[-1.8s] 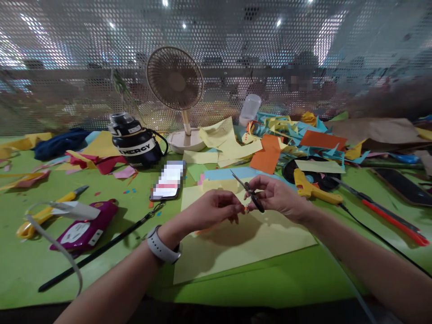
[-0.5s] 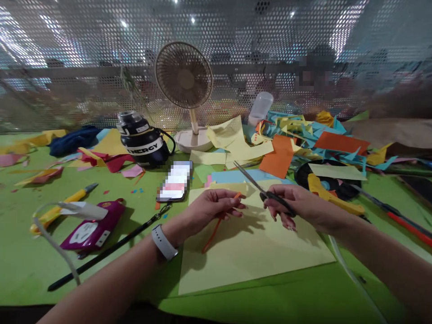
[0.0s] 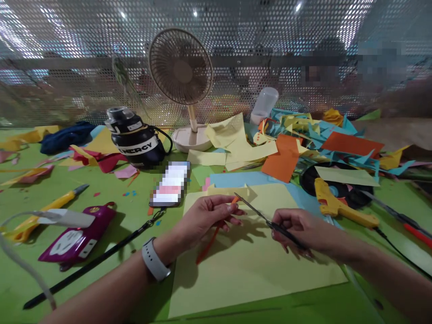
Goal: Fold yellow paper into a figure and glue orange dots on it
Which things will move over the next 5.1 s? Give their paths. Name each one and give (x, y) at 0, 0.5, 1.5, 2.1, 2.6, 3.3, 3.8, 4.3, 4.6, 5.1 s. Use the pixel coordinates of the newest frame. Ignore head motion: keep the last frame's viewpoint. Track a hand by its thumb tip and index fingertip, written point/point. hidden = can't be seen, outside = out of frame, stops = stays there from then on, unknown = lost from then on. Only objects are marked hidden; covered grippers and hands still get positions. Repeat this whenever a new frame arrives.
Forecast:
left hand: (237, 207)/(240, 202) (239, 210)/(241, 210) (238, 212)/(240, 211) (239, 213)/(241, 211) (236, 209)/(240, 206) stops
right hand: (268, 239)/(276, 235) (269, 249)/(276, 240) (269, 251)/(278, 242) (268, 250)/(278, 242) (268, 246)/(279, 242) (268, 250)/(280, 243) (267, 250)/(280, 244) (268, 243)/(281, 241) stops

